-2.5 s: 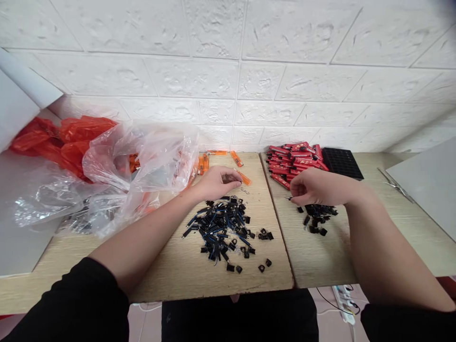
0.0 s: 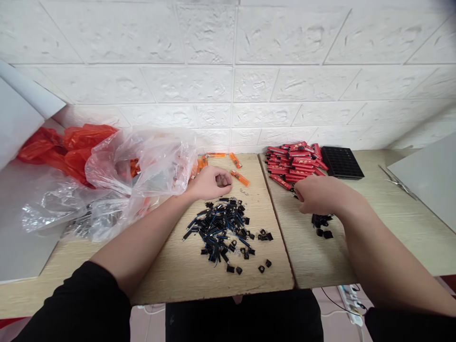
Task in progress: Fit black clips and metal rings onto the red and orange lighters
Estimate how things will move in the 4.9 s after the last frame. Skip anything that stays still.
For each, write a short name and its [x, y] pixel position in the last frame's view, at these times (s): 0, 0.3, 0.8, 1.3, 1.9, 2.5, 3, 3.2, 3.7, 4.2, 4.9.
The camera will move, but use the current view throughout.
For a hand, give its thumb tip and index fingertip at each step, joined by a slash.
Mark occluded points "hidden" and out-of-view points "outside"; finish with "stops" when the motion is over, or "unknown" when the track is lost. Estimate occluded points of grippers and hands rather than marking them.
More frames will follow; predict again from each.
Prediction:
left hand: [230, 189]/[230, 188] [235, 186]/[233, 185] [253, 198]/[250, 191] [232, 179]/[229, 180] [220, 197]/[225, 195] [231, 192]/[231, 191] [252, 192]/[254, 190] [253, 192]/[254, 189] [232, 188]/[231, 187] [234, 184]/[225, 187] [232, 185]/[225, 187]
right hand: [308, 205]/[308, 203] [269, 192]/[273, 183] [251, 200]/[250, 200] [307, 208]/[304, 210] [274, 198]/[276, 199] [265, 196]/[264, 194] [252, 197]/[251, 191] [255, 195]/[253, 195] [297, 201]/[296, 204] [272, 247]/[269, 235] [268, 233]/[264, 238]

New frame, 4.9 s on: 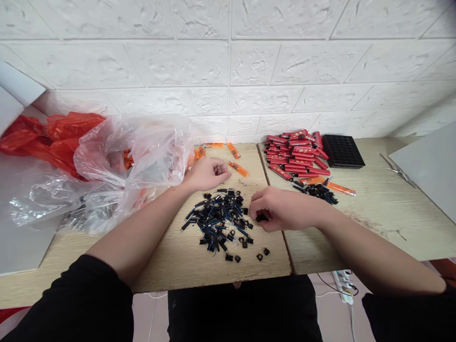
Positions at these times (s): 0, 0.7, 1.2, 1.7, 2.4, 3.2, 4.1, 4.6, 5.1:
small cluster of black clips: [261, 218] [283, 188] hidden hidden hidden hidden hidden hidden hidden
right hand: [266, 223]/[262, 228] [286, 192]/[284, 193] [297, 192]/[296, 192] [250, 211]/[224, 210] [239, 211]/[234, 214] [252, 193]/[247, 194] [282, 186]/[274, 188] [288, 189]/[281, 190] [277, 191]/[277, 195]

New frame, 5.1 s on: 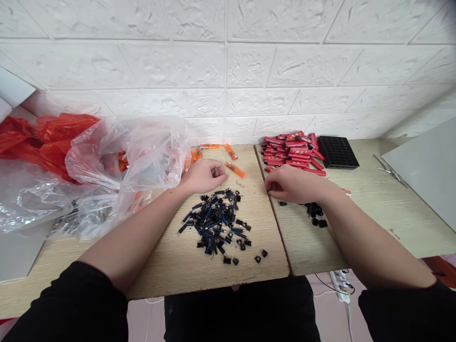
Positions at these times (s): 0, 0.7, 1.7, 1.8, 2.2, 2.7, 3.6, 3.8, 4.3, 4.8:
left hand: [227, 176]/[221, 180] [227, 177]/[220, 181] [226, 178]/[219, 183] [226, 178]/[219, 182] [225, 172]/[219, 176] [223, 186]/[222, 189] [218, 199]/[218, 199] [222, 195]/[218, 192] [217, 187]/[220, 184] [218, 175]/[219, 177]
right hand: [274, 192]/[274, 196] [274, 207]/[269, 209] unknown

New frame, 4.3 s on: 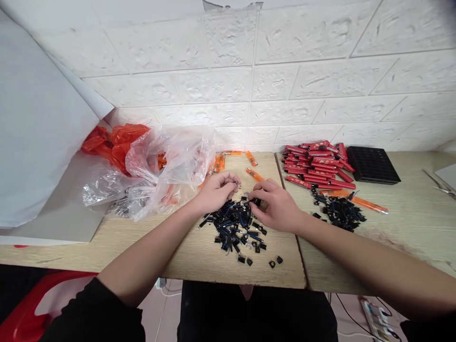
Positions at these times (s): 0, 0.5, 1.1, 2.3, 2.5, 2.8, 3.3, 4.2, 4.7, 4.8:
handful of small black lighter parts: hidden [230, 183] hidden [229, 186] [232, 189] [237, 193] [229, 188] [239, 180] [228, 189] [230, 191]
left hand: [237, 188]/[239, 185] [238, 176]/[239, 178] [241, 182]/[236, 187] [245, 191]/[242, 190] [242, 183]/[239, 182] [246, 180]/[251, 187] [247, 189]/[239, 195] [242, 178]/[236, 185] [237, 180]/[234, 187] [240, 181]/[237, 188]
right hand: [252, 204]/[249, 202] [250, 200]/[248, 202] [257, 199]/[251, 199] [286, 181]/[287, 183] [288, 179]/[290, 180] [263, 188]/[259, 187] [262, 193]/[265, 193] [258, 195]/[257, 194] [252, 200]/[248, 198] [251, 200]/[248, 198]

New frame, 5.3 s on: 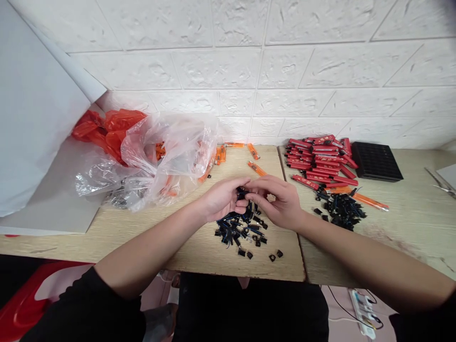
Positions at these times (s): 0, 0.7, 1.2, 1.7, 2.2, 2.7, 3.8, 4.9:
handful of small black lighter parts: [241, 193] [223, 180] [227, 185] [228, 185] [232, 189] [241, 199] [227, 186] [230, 186]
left hand: [255, 179]/[252, 189] [233, 165]/[231, 173] [232, 167]/[234, 174] [232, 167]/[235, 175] [236, 171]/[241, 177] [251, 178]/[256, 189] [232, 171]/[236, 177] [240, 177]/[243, 177]
right hand: [251, 195]/[247, 189] [251, 201]/[243, 200] [248, 201]/[244, 200] [247, 201]/[248, 201] [252, 189]/[253, 191] [249, 193]/[247, 190] [260, 205]/[254, 206] [254, 211]/[246, 198]

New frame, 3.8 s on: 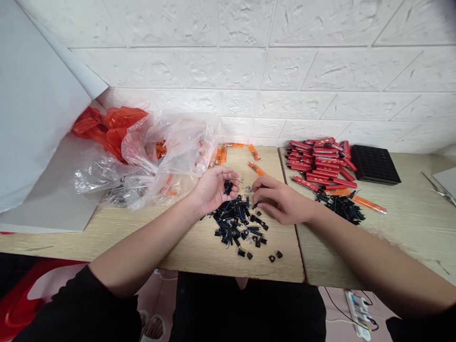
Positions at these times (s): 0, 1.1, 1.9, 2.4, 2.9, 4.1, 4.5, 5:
handful of small black lighter parts: [228, 186] [231, 186] [232, 188] [232, 189] [224, 182] [230, 187] [229, 186] [242, 200]
left hand: [233, 171]/[237, 177] [241, 177]/[244, 177] [235, 170]/[243, 178] [240, 176]/[244, 180] [233, 173]/[230, 175] [237, 176]/[238, 180] [237, 175]/[236, 179] [251, 183]/[255, 194]
right hand: [261, 206]/[255, 207] [254, 211]/[247, 198] [259, 196]/[254, 196] [261, 201]/[256, 191] [265, 215]/[257, 215] [270, 181]/[267, 179] [263, 188]/[260, 187] [254, 197]/[248, 193]

